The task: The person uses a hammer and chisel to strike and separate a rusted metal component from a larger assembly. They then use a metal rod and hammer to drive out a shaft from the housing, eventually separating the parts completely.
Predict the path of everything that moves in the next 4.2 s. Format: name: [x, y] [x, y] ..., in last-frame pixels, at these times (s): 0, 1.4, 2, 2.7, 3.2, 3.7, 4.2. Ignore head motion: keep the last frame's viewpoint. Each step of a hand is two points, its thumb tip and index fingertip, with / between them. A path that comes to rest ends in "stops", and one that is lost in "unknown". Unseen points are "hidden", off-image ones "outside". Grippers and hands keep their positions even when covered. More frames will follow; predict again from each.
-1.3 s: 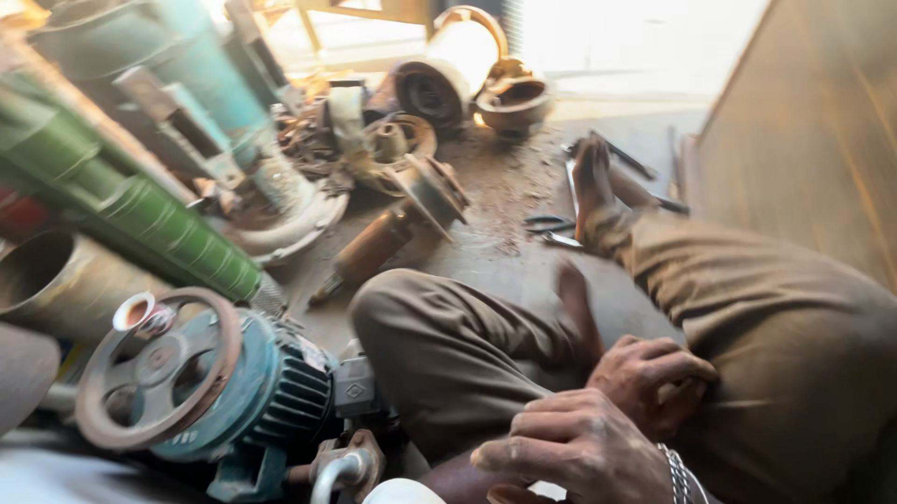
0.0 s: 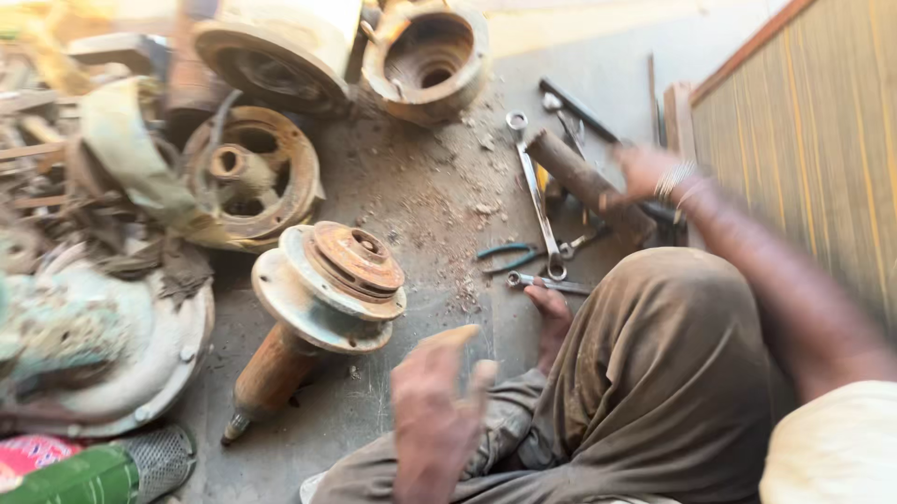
thick rusty metal rod: [589, 186] [427, 187] [422, 194] [452, 174] [422, 197] [411, 193] [451, 198]
metal-handled sledge hammer: hidden [608, 186] [666, 69] [601, 113] [582, 121] [573, 113] [564, 104]
left hand: [491, 371]/[472, 338] [442, 172]/[441, 141] [442, 178]/[429, 156] [459, 161]/[462, 133] [439, 188]/[427, 158] [447, 185]/[421, 151] [450, 180]/[459, 162]
right hand: [600, 201]/[610, 153] [580, 187]/[578, 172] [643, 19]/[632, 20] [581, 104]/[586, 94] [567, 133]/[568, 108] [654, 7]/outside [544, 119]/[550, 106]

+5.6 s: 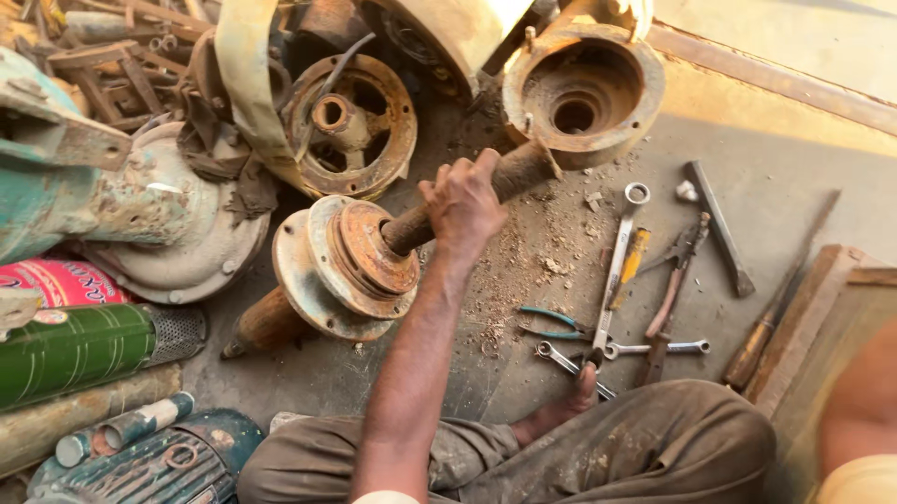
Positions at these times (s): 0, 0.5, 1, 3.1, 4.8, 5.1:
rusty pump rotor assembly with impeller: [334, 273] [334, 273] [334, 273] [334, 273] [339, 274] [351, 303]
thick rusty metal rod: [469, 197] [500, 206] [448, 182] [438, 182] hidden [643, 277]
metal-handled sledge hammer: [705, 211] [644, 207] [682, 206] hidden hidden hidden
left hand: [498, 193]/[490, 168] [517, 199]/[529, 168] [471, 183]/[469, 151] [466, 181]/[456, 149] [290, 258]/[259, 246] [331, 331]/[293, 317]
right hand: [843, 127]/[871, 108] [626, 251]/[639, 229] [653, 229]/[660, 218] [797, 134]/[848, 94] unknown

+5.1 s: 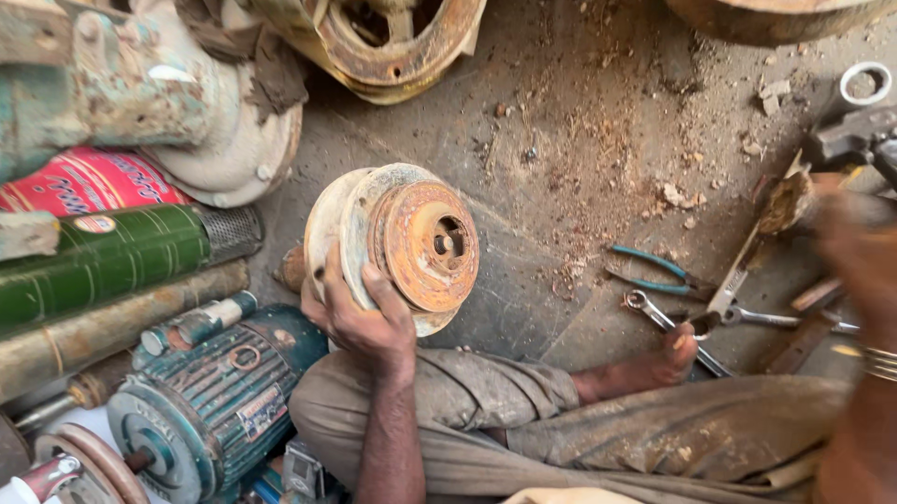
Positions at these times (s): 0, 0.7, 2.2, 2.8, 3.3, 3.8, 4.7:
rusty pump rotor assembly with impeller: [385, 252] [374, 217] [410, 187] [409, 206] [403, 216] [404, 188] [420, 164]
left hand: [373, 263]/[332, 241] [367, 169]/[349, 139] [389, 115]/[391, 105] [377, 156]/[382, 141] [393, 156]/[332, 135] [382, 101]/[340, 61] [377, 59]/[376, 41]

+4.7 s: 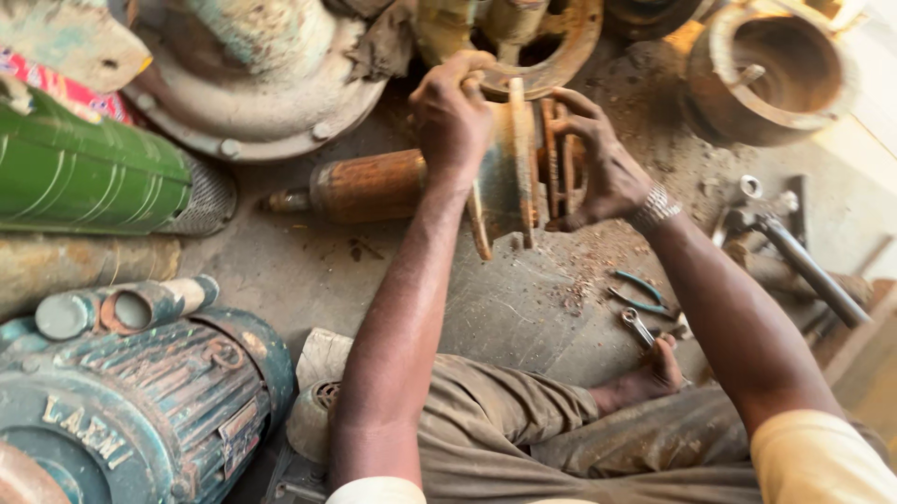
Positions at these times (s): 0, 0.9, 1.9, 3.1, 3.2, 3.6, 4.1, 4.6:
rusty pump rotor assembly with impeller: [469, 175] [439, 174] [474, 180] stops
long screwdriver with amber-brown handle: [738, 341] [738, 341] [555, 297] [395, 98] [368, 95] [373, 75] [523, 26] [533, 24]
long screwdriver with wooden handle: [848, 287] [848, 287] [848, 287] [829, 317] [870, 346] [680, 399] [592, 364] [595, 348]
left hand: [471, 74]/[480, 59] [434, 97]/[439, 82] [618, 366]/[690, 311] [255, 81]/[282, 31] [243, 78]/[260, 15] [273, 65]/outside outside outside
right hand: [550, 226]/[558, 122] [717, 306]/[733, 306] [621, 303]/[607, 279] [740, 302]/[762, 299] [769, 303]/[772, 305] [672, 431]/[678, 359] [583, 399]/[587, 337] [590, 399]/[593, 326]

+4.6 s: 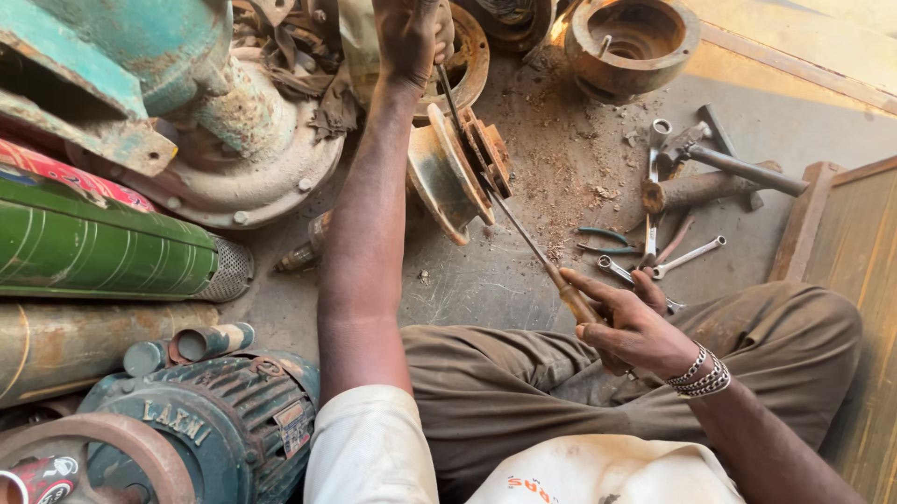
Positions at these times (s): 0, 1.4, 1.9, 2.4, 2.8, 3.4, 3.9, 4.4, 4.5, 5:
rusty pump rotor assembly with impeller: [437, 182] [437, 182] [437, 182] [437, 182] [437, 182] [421, 190] [451, 186] [471, 180] stops
long screwdriver with amber-brown handle: [439, 63] [388, 76] [395, 73] [383, 71] [352, 42] [383, 198] [429, 197] [461, 203] [535, 220] [642, 255]
long screwdriver with wooden handle: [554, 273] [522, 284] [488, 288] [550, 305] [597, 258] [491, 128] [524, 118] [635, 172] [652, 188] [668, 234]
left hand: outside [339, 3]/[362, 34] [360, 5]/[377, 34] [345, 4]/[363, 23] [390, 46]/[370, 34] [404, 186]/[398, 212] [445, 184]/[444, 201] [442, 168]/[445, 167] [494, 186]/[502, 182] [628, 249]/[604, 233]
right hand: [583, 333]/[568, 275] [533, 341]/[528, 273] [496, 339]/[512, 268] [576, 369]/[561, 304] [583, 265]/[590, 251] [470, 206]/[494, 158] [513, 202]/[531, 173] [646, 211]/[651, 193] [671, 224]/[678, 210] [756, 176]/[764, 172]

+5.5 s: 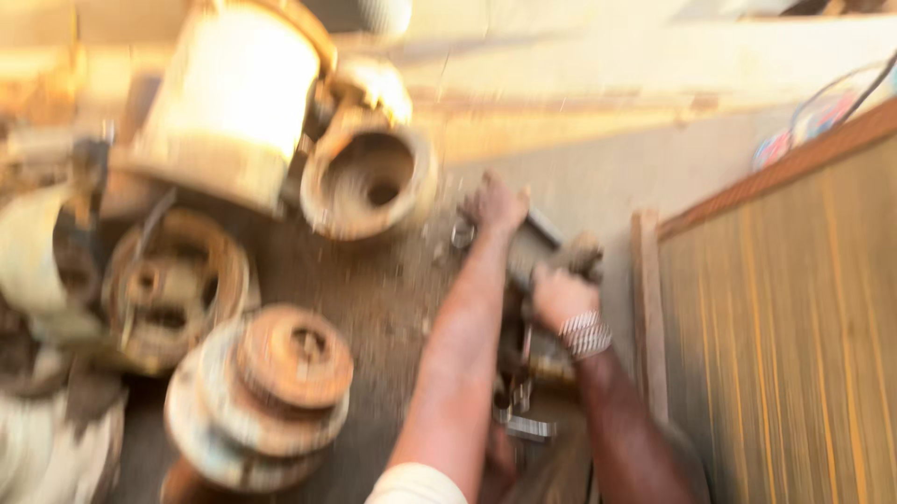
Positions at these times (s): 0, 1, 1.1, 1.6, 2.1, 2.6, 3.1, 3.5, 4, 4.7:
metal-handled sledge hammer: [540, 280] [497, 256] [499, 256] [510, 260] [496, 265] [168, 400] outside [276, 318] [263, 347] [241, 364]
dark steel chisel: [533, 224] outside outside [224, 357] [240, 360] [258, 335] [250, 351] [261, 332] [266, 315] [266, 322]
left hand: [530, 187]/[484, 160] outside [15, 483]/[47, 432] [232, 351]/[254, 317] [268, 354]/[276, 338] [284, 339]/[293, 316] [275, 350]/[275, 328] [287, 339]/[284, 314] [296, 321]/[288, 306] [294, 327]/[289, 311]
right hand: [542, 289]/[546, 277] [528, 276]/[544, 244] [530, 276]/[549, 243] [546, 276]/[569, 250] [527, 278]/[524, 250] [279, 358]/[263, 318] [151, 438]/[141, 426] [330, 274]/[321, 274] [316, 291]/[312, 304] [293, 293]/[293, 316]

